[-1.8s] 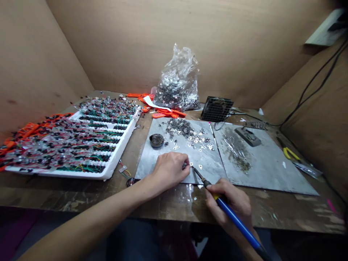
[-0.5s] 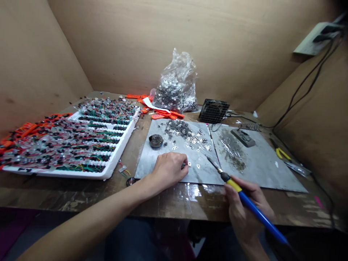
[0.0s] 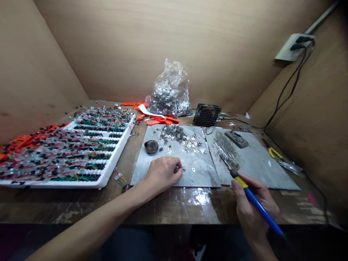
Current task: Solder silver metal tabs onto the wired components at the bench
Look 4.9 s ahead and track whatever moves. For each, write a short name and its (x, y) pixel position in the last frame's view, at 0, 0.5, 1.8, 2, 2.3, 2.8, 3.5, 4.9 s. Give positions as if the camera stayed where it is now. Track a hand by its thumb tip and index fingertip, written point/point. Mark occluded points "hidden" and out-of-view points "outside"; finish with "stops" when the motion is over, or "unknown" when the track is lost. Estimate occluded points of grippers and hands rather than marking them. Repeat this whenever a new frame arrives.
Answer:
blue and yellow soldering iron: (249, 194) (248, 194) (207, 193) (202, 190) (199, 188) (199, 187) (201, 188) (210, 193)
small coil of solder wire: (177, 169) (168, 157) (165, 160) stops
left hand: (179, 169)/(180, 170) (169, 159)/(170, 161) stops
right hand: (233, 180)/(240, 176) (236, 184)/(240, 179) (193, 182)/(192, 176) (190, 183)/(189, 176) (187, 182)/(185, 176) (186, 181)/(185, 175) (189, 180)/(188, 175) (198, 181)/(198, 179)

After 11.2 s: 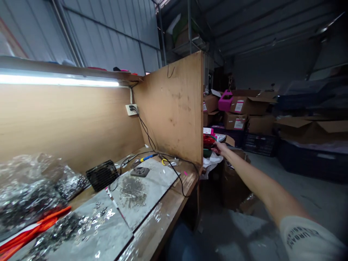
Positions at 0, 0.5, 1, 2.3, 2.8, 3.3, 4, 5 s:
black smartphone: hidden (225, 146) (114, 217) outside outside outside outside outside
right hand: (214, 140)/(213, 142) (231, 152)/(230, 156) (126, 235)/(131, 227) outside outside outside outside outside

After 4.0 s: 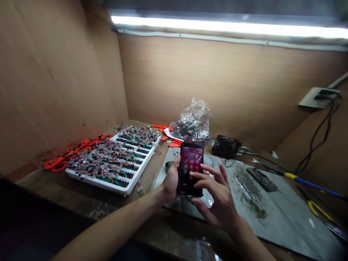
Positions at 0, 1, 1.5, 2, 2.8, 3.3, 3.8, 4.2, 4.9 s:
right hand: (194, 199)/(196, 191) (193, 200)/(198, 183) (196, 192)/(199, 174) (200, 192)/(210, 163) (203, 191)/(213, 159) (203, 189)/(217, 159) (200, 190)/(201, 169) (207, 184)/(212, 166) (205, 181)/(212, 162)

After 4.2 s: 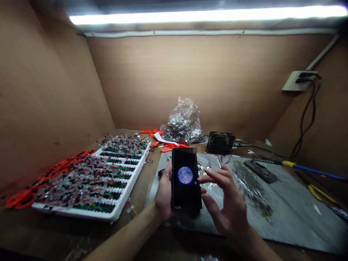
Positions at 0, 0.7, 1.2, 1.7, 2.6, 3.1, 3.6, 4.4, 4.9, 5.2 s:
right hand: (204, 195)/(206, 173) (202, 190)/(206, 167) (201, 194)/(210, 167) stops

